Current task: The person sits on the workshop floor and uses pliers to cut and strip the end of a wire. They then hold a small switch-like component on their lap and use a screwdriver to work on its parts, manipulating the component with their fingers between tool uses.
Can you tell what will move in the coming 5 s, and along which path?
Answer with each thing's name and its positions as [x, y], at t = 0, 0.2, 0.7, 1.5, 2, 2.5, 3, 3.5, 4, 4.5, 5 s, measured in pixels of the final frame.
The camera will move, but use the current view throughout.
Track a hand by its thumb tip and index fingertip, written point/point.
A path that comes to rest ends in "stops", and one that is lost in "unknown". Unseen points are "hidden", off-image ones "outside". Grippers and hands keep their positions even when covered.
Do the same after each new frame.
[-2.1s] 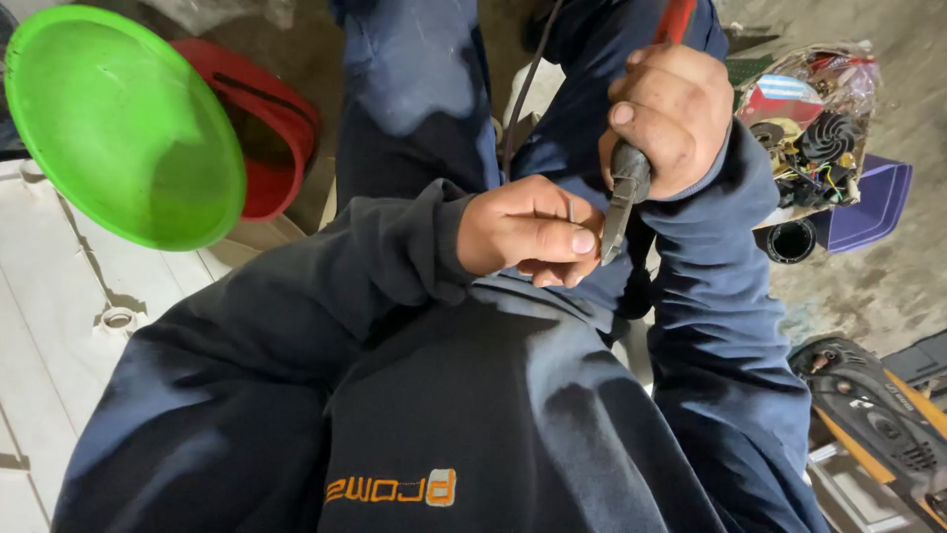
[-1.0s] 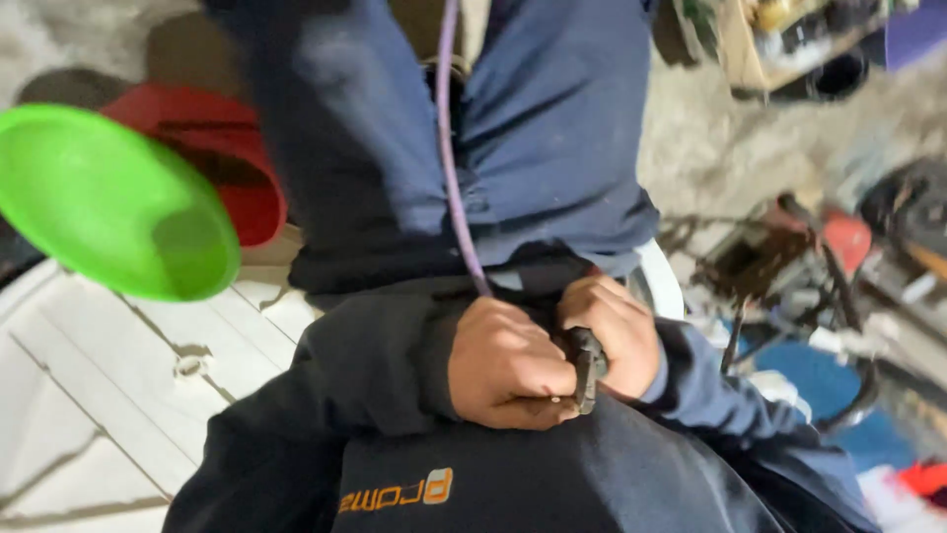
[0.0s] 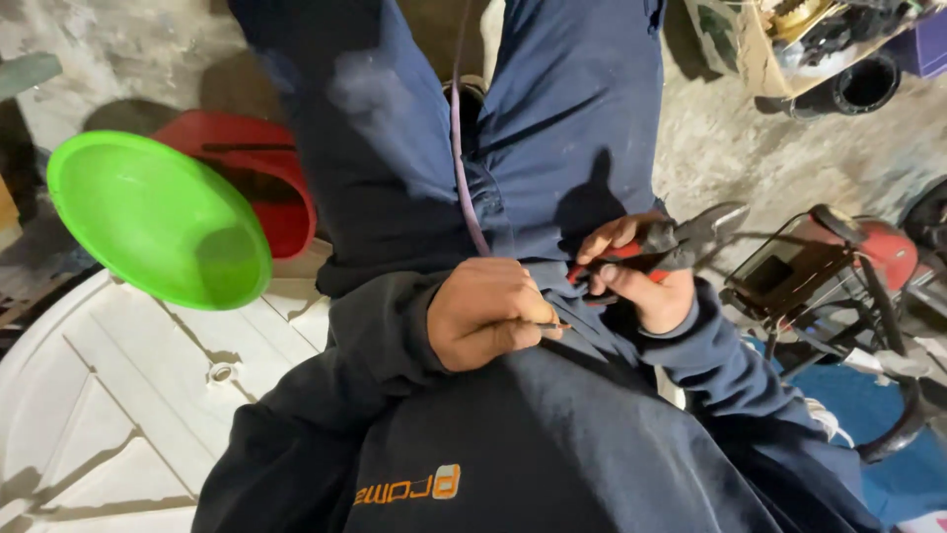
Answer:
red-handled cutting pliers: [658, 249] [624, 259] [586, 285] [583, 287] [582, 290] [591, 279] [494, 232] [475, 224] [479, 226] [576, 268] [594, 296]
purple electrical cable: [462, 185] [451, 187] [429, 188] [426, 192] [430, 194] [428, 192] [402, 190] [402, 182] [403, 182] [429, 186] [441, 178]
left hand: [535, 337]/[544, 330] [548, 328]/[542, 338] [541, 344]/[525, 346] [542, 348]/[536, 344] [543, 350]/[520, 342] [540, 356]/[535, 338] [492, 334]/[482, 328] [478, 327]/[487, 326] [484, 329]/[487, 331] [533, 349]/[531, 338] [548, 354]/[541, 339]
right hand: [609, 270]/[619, 238] [622, 288]/[595, 258] [596, 304]/[559, 242] [579, 296]/[554, 246] [578, 291]/[554, 248] [570, 270]/[569, 250] [471, 213]/[446, 203] [450, 210]/[424, 203] [460, 213]/[439, 203] [560, 257]/[542, 223] [583, 289]/[573, 246]

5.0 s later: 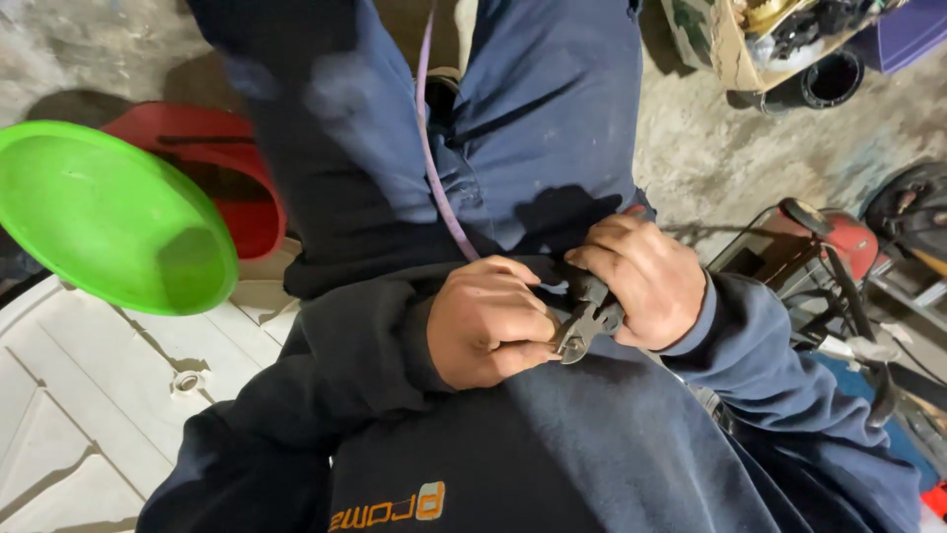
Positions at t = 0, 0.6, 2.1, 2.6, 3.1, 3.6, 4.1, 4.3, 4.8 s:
red-handled cutting pliers: [595, 299] [598, 296] [586, 360] [669, 316] [600, 233] [600, 258] stops
purple electrical cable: [435, 181] [434, 189] [473, 210] [445, 224] [442, 166] [435, 162] stops
left hand: [550, 360]/[543, 345] [552, 358]/[548, 344] [559, 423]/[552, 407] [513, 382]/[504, 376] [541, 281]/[528, 266] [533, 260]/[527, 246] [543, 265]/[539, 250] [553, 261]/[545, 244] [545, 250]/[540, 238]
right hand: [582, 292]/[573, 249] [576, 278]/[579, 256] [556, 374]/[565, 335] [657, 335]/[652, 289] [587, 247]/[619, 198] [549, 280]/[570, 237] [568, 249]/[571, 238] [575, 252]/[583, 255] [593, 233]/[582, 216]

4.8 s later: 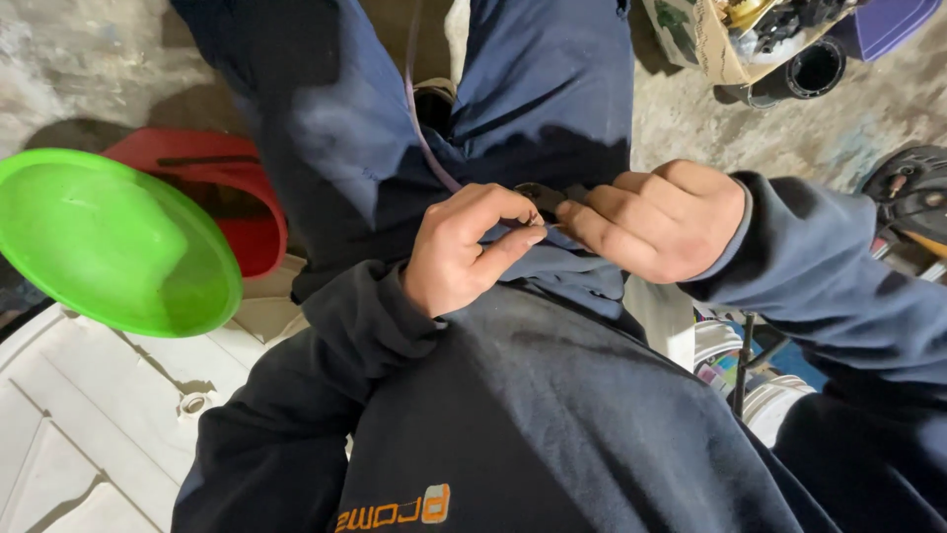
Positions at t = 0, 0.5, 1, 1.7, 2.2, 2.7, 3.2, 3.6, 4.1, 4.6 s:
purple electrical cable: [423, 145] [426, 135] [419, 109] [425, 131] [424, 142] [435, 146] [442, 148] [437, 142] [439, 148] [434, 141]
left hand: [538, 232]/[531, 219] [541, 214]/[537, 200] [523, 170]/[525, 159] [547, 192]/[549, 182] [540, 211]/[545, 195] [565, 212]/[557, 206] [561, 213]/[550, 205] [563, 211]/[557, 196] [562, 209]/[549, 197] [563, 212]/[556, 202]
right hand: [584, 210]/[572, 193] [570, 200]/[573, 205] [600, 156]/[574, 124] [601, 182]/[607, 185] [575, 187]/[551, 175] [578, 199]/[592, 201] [607, 190]/[578, 178] [580, 195]/[582, 194] [604, 182]/[574, 173] [575, 204]/[579, 197]

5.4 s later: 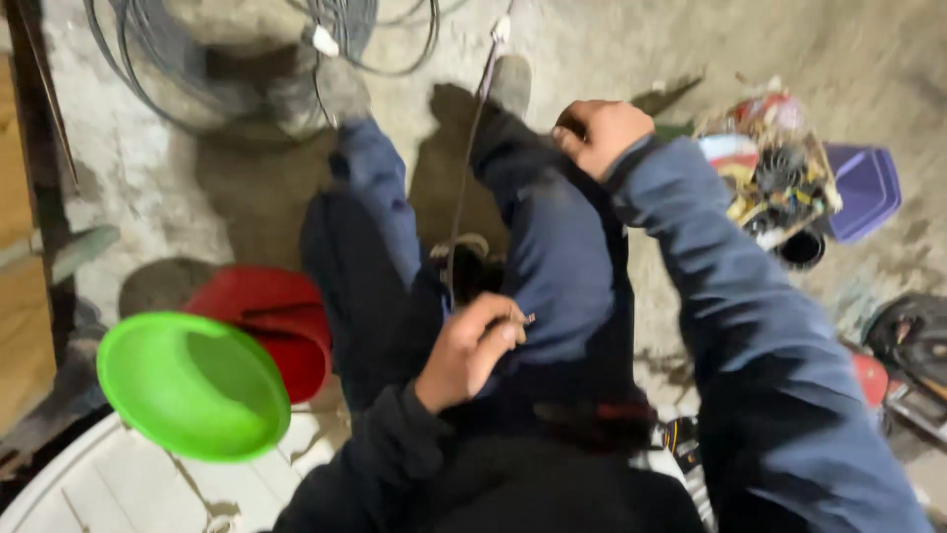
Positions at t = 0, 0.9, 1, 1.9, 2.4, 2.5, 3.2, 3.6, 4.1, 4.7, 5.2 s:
purple electrical cable: [454, 237] [440, 251] [438, 252] [484, 217] [485, 199] [490, 201] [487, 250] [493, 248] [468, 274] [444, 273] [517, 408]
small black plug insert with metal prongs: hidden [485, 17] [471, 16] [550, 409] [584, 427] [571, 424] [533, 398] [535, 398] [542, 383] [569, 382] [569, 377]
right hand: [553, 135]/[563, 129] [483, 30]/outside [469, 38]/[476, 3] [575, 425]/[526, 388] [620, 437]/[573, 405] [602, 432]/[563, 404] [564, 396]/[540, 351] [576, 400]/[533, 363] [543, 410]/[536, 370] [575, 397]/[591, 371] [578, 395]/[595, 357]

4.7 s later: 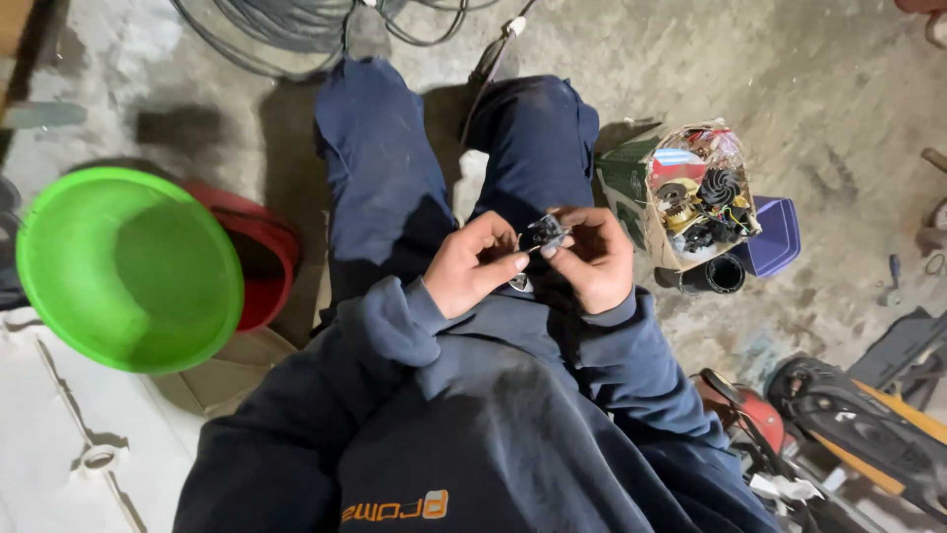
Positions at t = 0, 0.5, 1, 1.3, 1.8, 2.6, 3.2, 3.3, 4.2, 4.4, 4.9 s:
purple electrical cable: [476, 96] [499, 252] [495, 252] [494, 252] [493, 254] [488, 257] [497, 253] stops
small black plug insert with metal prongs: [545, 234] [544, 233] [544, 233] [543, 235] [540, 241] [534, 243] [537, 242] [537, 243] [535, 245] [586, 220] [556, 211]
right hand: [546, 250]/[563, 223] [548, 250]/[568, 210] [547, 251]/[567, 208] [548, 250]/[566, 210] [550, 254]/[565, 211] [550, 255]/[563, 204] [547, 250]/[551, 218] [551, 254]/[554, 226] [549, 252]/[553, 227] [583, 237]/[593, 215] [558, 236]/[569, 207]

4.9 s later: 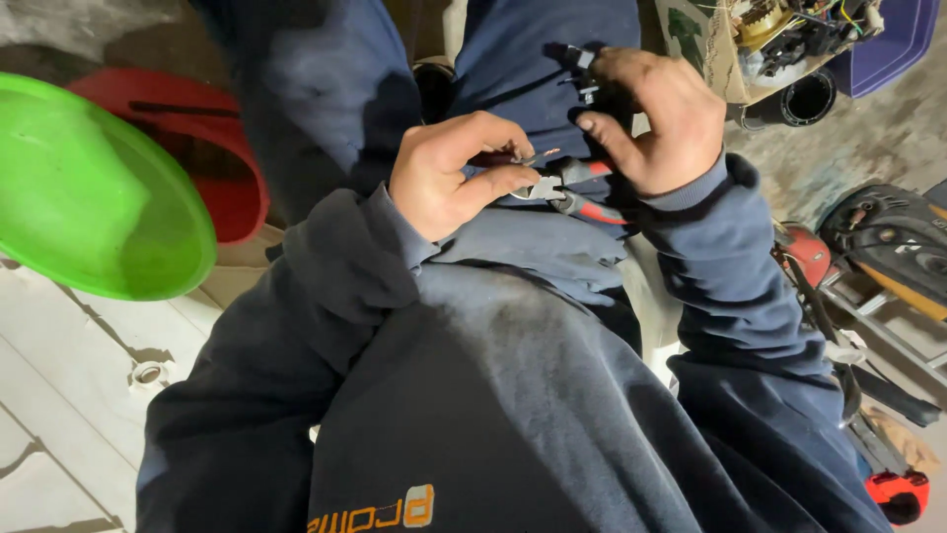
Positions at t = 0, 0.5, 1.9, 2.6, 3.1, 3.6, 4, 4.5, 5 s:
red-handled cutting pliers: [577, 190] [577, 190] [577, 190] [577, 190] [589, 219] [658, 305] [620, 308] [711, 295] [590, 139]
purple electrical cable: [496, 158] [490, 143] [569, 193] [558, 191] [543, 181] [524, 162] [502, 165] [521, 167] [476, 167]
small black plug insert with metal prongs: [584, 77] [586, 199] [537, 281] stops
left hand: [530, 175]/[521, 149] [522, 157]/[523, 137] [558, 204]/[560, 187] [552, 203]/[554, 183] [560, 190]/[570, 171] [547, 167]/[550, 166] [538, 169]/[535, 174] [551, 178]/[559, 169] [509, 184]/[515, 171]
right hand: [588, 117]/[606, 70] [580, 233]/[609, 179] [599, 165]/[600, 181] [602, 198]/[591, 182] [595, 238]/[613, 188] [677, 318]/[628, 280] [586, 336]/[621, 277] [688, 309]/[724, 243] [587, 151]/[588, 91]

